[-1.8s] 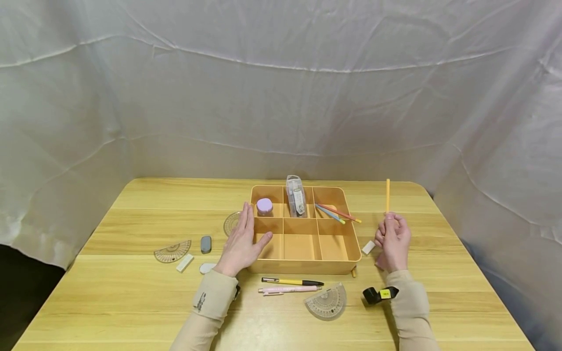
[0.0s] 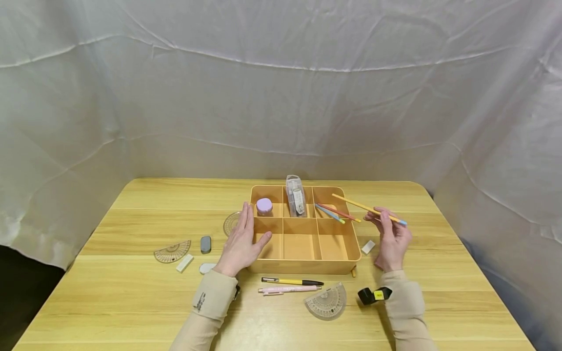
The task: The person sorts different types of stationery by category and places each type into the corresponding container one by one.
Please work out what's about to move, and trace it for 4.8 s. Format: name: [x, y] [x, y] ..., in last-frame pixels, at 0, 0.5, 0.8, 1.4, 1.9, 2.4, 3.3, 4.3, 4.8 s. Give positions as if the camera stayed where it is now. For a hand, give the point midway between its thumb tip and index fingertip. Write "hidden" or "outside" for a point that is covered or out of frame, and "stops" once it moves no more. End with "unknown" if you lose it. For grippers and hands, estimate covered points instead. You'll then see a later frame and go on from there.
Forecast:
yellow-orange pencil: [369, 209] [359, 213] [355, 215] [350, 216] [339, 214] [339, 214] [339, 214] hidden hidden
right hand: [379, 210] [367, 213] [365, 215] [358, 216] [356, 217] [362, 227] [358, 246] stops

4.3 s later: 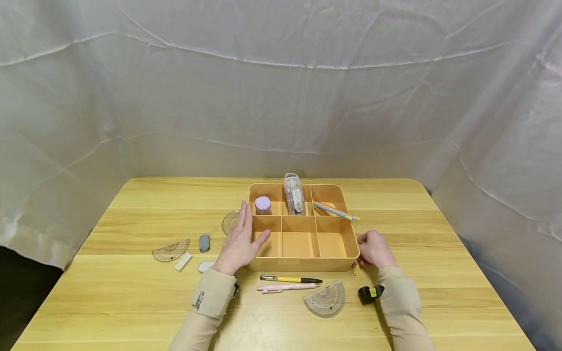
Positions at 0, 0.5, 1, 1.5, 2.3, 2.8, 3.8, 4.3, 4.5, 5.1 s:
purple pencil: hidden hidden [363, 216] [368, 208] [370, 200] [367, 204] [362, 209] [360, 211] [357, 211] [350, 211]
right hand: [358, 247] [360, 246] [360, 232] [363, 222] [371, 213] [373, 211] [368, 212] [364, 212] [363, 211] [359, 211]

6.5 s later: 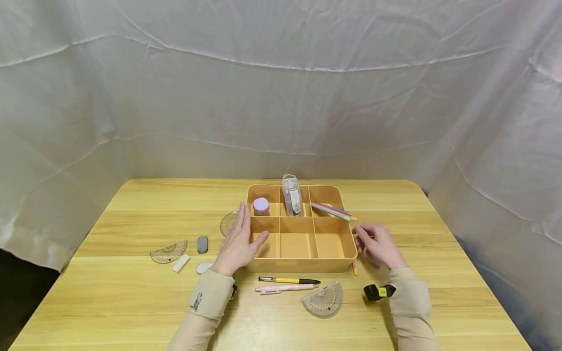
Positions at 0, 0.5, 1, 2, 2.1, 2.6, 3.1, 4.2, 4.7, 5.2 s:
coral-pink pencil: [354, 266] [354, 266] [353, 265] [352, 264] [352, 264] [354, 260] [356, 227] [372, 204] [384, 197] [381, 192]
right hand: [355, 232] [359, 252] [358, 253] [357, 255] [356, 255] [360, 251] [357, 241] [364, 220] [372, 210] [375, 207]

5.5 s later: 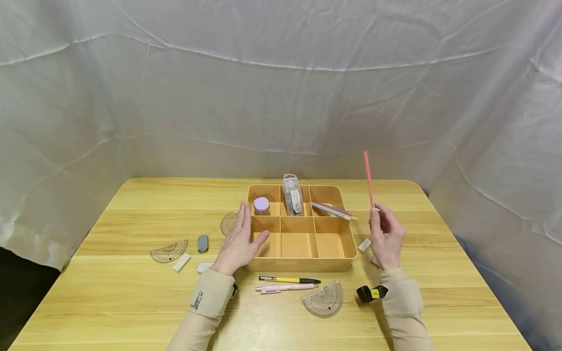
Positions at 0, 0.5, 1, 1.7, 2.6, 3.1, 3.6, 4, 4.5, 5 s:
coral-pink pencil: [371, 189] [350, 210] [339, 213] [333, 211] stops
clear plastic protractor: [228, 223] [228, 223] [228, 223] [228, 223] [228, 223] [234, 220] [236, 219] [235, 218] [233, 217] [226, 212]
right hand: [373, 208] [360, 214] [348, 217] [348, 220] [348, 223] stops

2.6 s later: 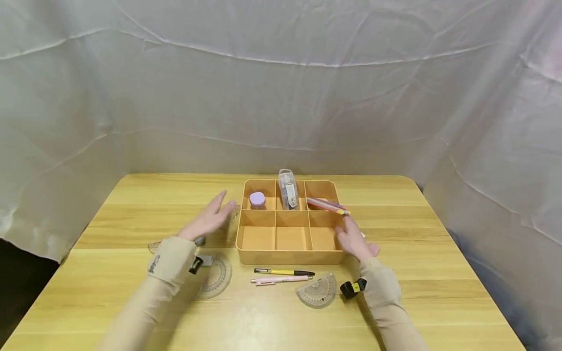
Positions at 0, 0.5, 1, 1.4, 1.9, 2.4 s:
clear plastic protractor: [229, 218] [230, 215] [232, 213] [232, 213] [229, 212] [222, 206]
left hand: [231, 195] [231, 211] [233, 217] [234, 217] [229, 214] [227, 201]

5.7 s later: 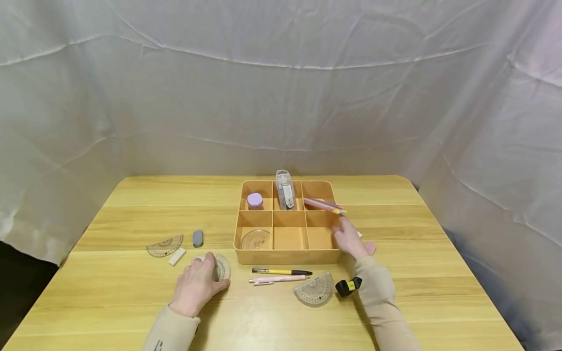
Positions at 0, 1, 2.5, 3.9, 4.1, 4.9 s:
clear gray protractor: [220, 270] [219, 271] [254, 229] [258, 240] stops
left hand: [223, 276] [220, 270] [258, 231] [171, 233] [171, 236] [173, 244]

